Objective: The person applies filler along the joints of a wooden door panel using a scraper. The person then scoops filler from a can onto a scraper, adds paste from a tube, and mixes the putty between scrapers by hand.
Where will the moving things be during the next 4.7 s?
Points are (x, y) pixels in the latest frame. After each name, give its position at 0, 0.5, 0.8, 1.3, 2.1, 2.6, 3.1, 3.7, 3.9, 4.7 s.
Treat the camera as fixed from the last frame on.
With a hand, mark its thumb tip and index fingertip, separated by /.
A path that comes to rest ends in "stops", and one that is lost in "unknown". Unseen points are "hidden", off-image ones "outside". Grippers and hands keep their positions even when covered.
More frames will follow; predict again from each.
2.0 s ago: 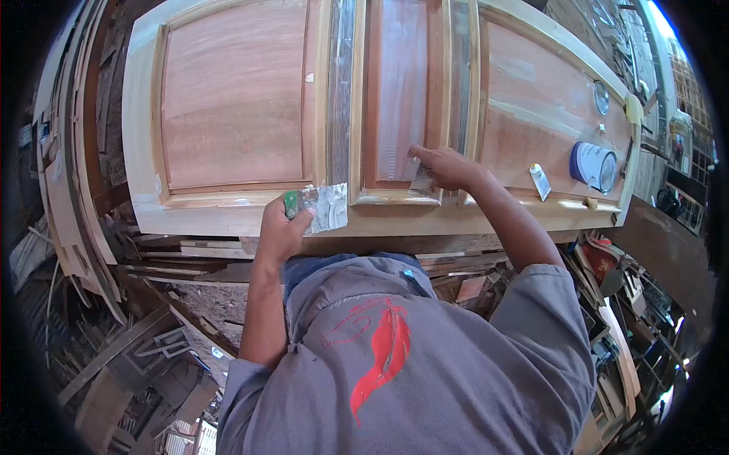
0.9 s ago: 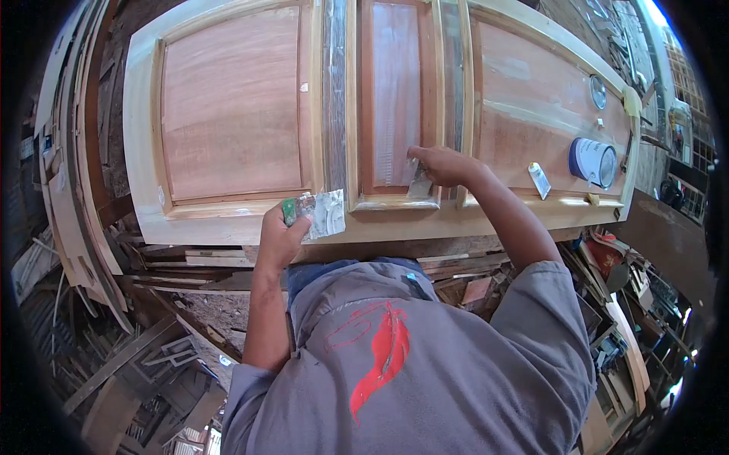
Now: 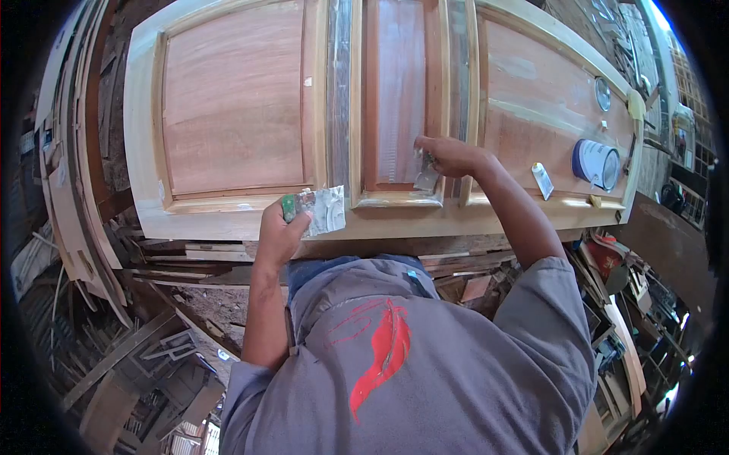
wide scraper with green handle: (317, 210) (319, 209) (318, 210) (320, 212) (318, 213) (322, 215) (312, 230) (214, 267) (199, 274) (242, 261)
narrow scraper with dark handle: (427, 175) (426, 180) (431, 171) (447, 197) (468, 233) (450, 253) (441, 252) (407, 248) (371, 247) (293, 269)
left hand: (308, 214)/(310, 208) (310, 213)/(313, 205) (309, 213)/(311, 204) (310, 215)/(312, 206) (308, 218)/(311, 206) (313, 218)/(317, 209) (301, 236)/(304, 222) (205, 277)/(201, 262) (193, 287)/(190, 273) (235, 268)/(237, 257)
right hand: (435, 165)/(418, 150) (434, 172)/(417, 156) (441, 174)/(421, 152) (447, 224)/(441, 206) (458, 217)/(438, 198) (455, 246)/(448, 199) (446, 245)/(454, 207) (412, 240)/(417, 201) (375, 238)/(368, 196) (301, 258)/(267, 219)

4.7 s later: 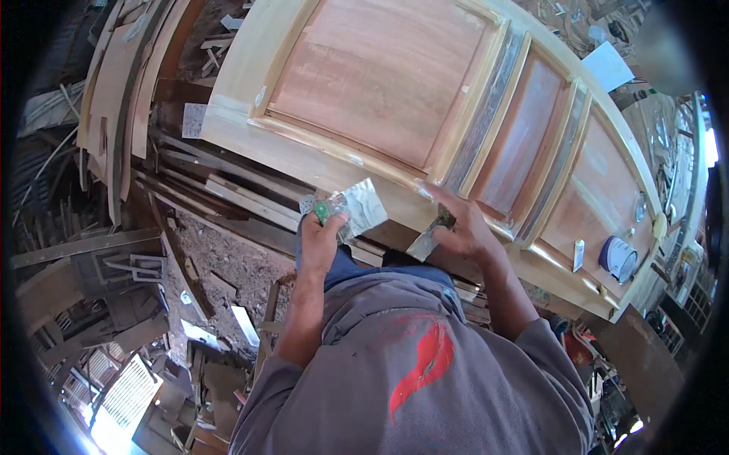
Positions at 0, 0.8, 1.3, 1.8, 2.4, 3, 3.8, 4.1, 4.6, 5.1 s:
wide scraper with green handle: (351, 209) (361, 186) (325, 122) (368, 62) (372, 70) stops
narrow scraper with dark handle: (429, 238) (426, 227) (448, 226) (439, 236) (443, 227) (449, 222) (443, 223) (448, 221) (452, 219) (453, 217)
left hand: (341, 213)/(344, 203) (348, 186)/(356, 174) (320, 126)/(323, 120) (364, 63)/(365, 62) (367, 69)/(368, 65) stops
right hand: (442, 231)/(427, 180) (434, 226)/(394, 178) (446, 207)/(443, 175) (429, 213)/(427, 186) (430, 207)/(428, 183) (434, 203)/(424, 184) (430, 203)/(429, 185) (435, 201)/(428, 183) stops

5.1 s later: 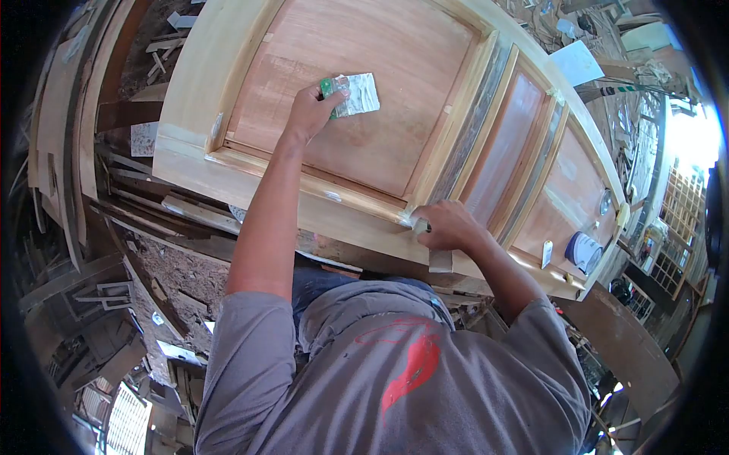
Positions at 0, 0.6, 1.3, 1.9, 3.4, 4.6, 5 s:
wide scraper with green handle: (352, 94) (351, 94) (352, 94) (352, 95) (352, 93) (381, 171) (406, 191)
narrow scraper with dark handle: (440, 255) (436, 256) (474, 182) (465, 184) (431, 222) (457, 191) (459, 196)
left hand: (346, 91)/(346, 87) (346, 92)/(346, 89) (345, 92)/(345, 88) (345, 94)/(344, 86) (344, 92)/(344, 87) (385, 203)/(385, 191) (403, 215)/(407, 191)
right hand: (425, 238)/(416, 215) (419, 240)/(416, 222) (463, 156)/(456, 122) (456, 156)/(456, 121) (424, 191)/(421, 175) (467, 200)/(465, 183) (465, 206)/(472, 166)

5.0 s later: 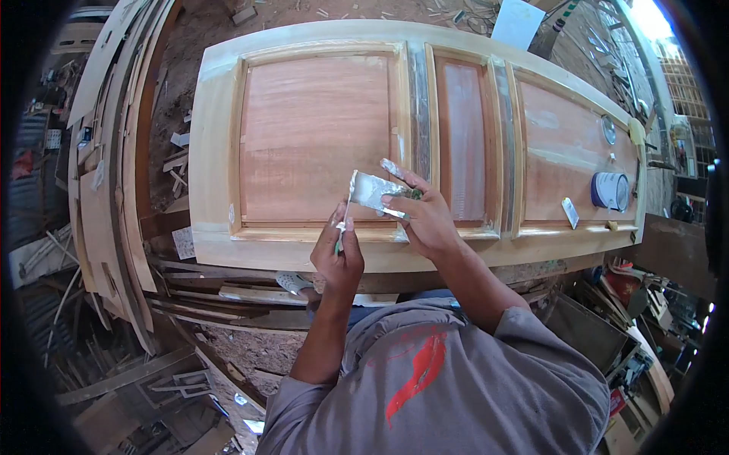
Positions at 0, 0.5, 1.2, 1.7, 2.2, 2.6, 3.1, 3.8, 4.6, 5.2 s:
wide scraper with green handle: (346, 208) (350, 208) (354, 201) (361, 200) (354, 197) (329, 171) stops
narrow scraper with dark handle: (380, 193) (389, 192) (393, 187) (412, 175) (399, 201) (438, 155) (390, 149) (382, 159) (381, 161) (379, 174)
left hand: (344, 225)/(338, 207) (347, 216)/(351, 196) (347, 220)/(348, 205) (346, 223)/(360, 200) (344, 217)/(343, 202) (318, 171)/(303, 163) (297, 159)/(274, 152) (295, 164)/(274, 156) (291, 164)/(271, 156) (278, 163)/(274, 161)
right hand: (385, 198)/(385, 167) (395, 200)/(391, 163) (397, 187)/(394, 156) (421, 183)/(426, 133) (415, 207)/(405, 159) (445, 165)/(442, 136) (401, 150)/(381, 152) (388, 157)/(378, 161) (383, 183)/(374, 182) (382, 200)/(376, 197)

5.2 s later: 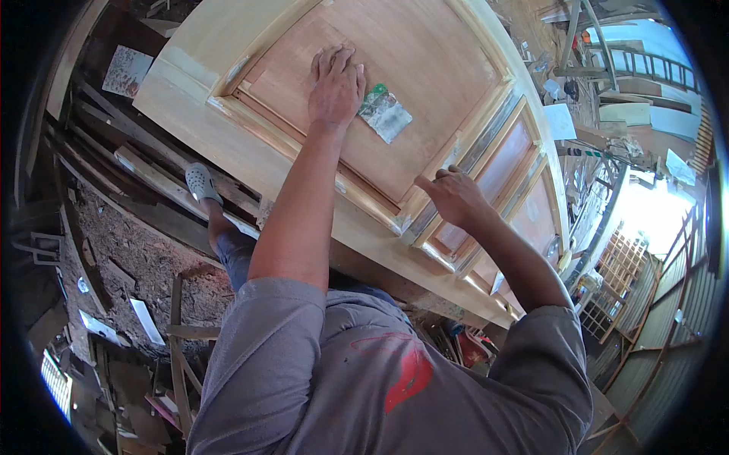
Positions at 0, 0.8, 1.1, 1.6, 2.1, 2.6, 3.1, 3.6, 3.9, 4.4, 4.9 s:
narrow scraper with dark handle: (451, 171) (464, 192) (453, 206) (427, 240) (420, 250) (449, 217) (476, 185) (475, 173) (458, 200) (448, 210) (414, 251)
right hand: (435, 194)/(426, 185) (466, 177)/(465, 140) (458, 190)/(458, 151) (435, 230)/(436, 185) (425, 238)/(417, 199) (499, 148)/(485, 121) (476, 166)/(469, 144) (476, 152)/(479, 123) (459, 183)/(465, 143) (451, 196)/(451, 163) (421, 244)/(420, 206)

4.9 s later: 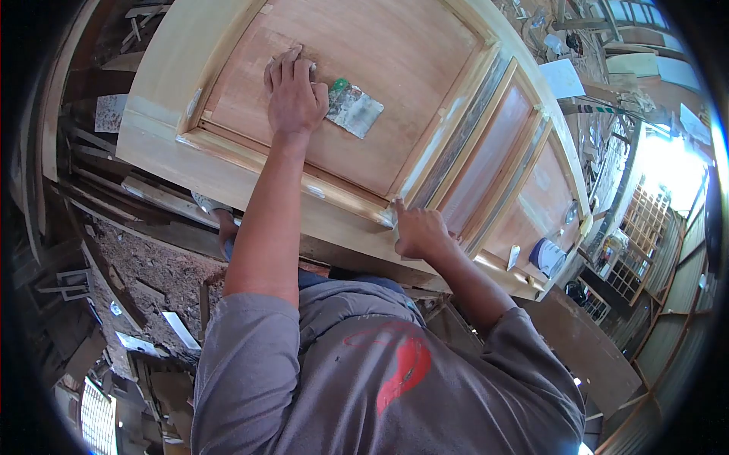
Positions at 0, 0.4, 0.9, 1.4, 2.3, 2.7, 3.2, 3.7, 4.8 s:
wide scraper with green handle: (353, 109) (353, 109) (353, 109) (353, 109) (347, 105) (340, 97) (343, 97) stops
narrow scraper with dark handle: (403, 247) (401, 236) (467, 141) (469, 180) (467, 259) (455, 163) (419, 183) (395, 221) (483, 165)
left hand: (313, 80)/(310, 63) (315, 82)/(311, 64) (319, 79)/(316, 61) (320, 79)/(318, 60) (345, 129)/(345, 88) (344, 116)/(326, 85) (344, 113)/(331, 87) (343, 116)/(323, 88) (328, 81)/(306, 60)
right hand: (408, 239)/(406, 197) (410, 247)/(400, 213) (475, 130)/(470, 99) (447, 162)/(447, 154) (479, 263)/(483, 214) (477, 128)/(477, 118) (433, 132)/(433, 126) (412, 173)/(417, 164) (480, 133)/(471, 111)

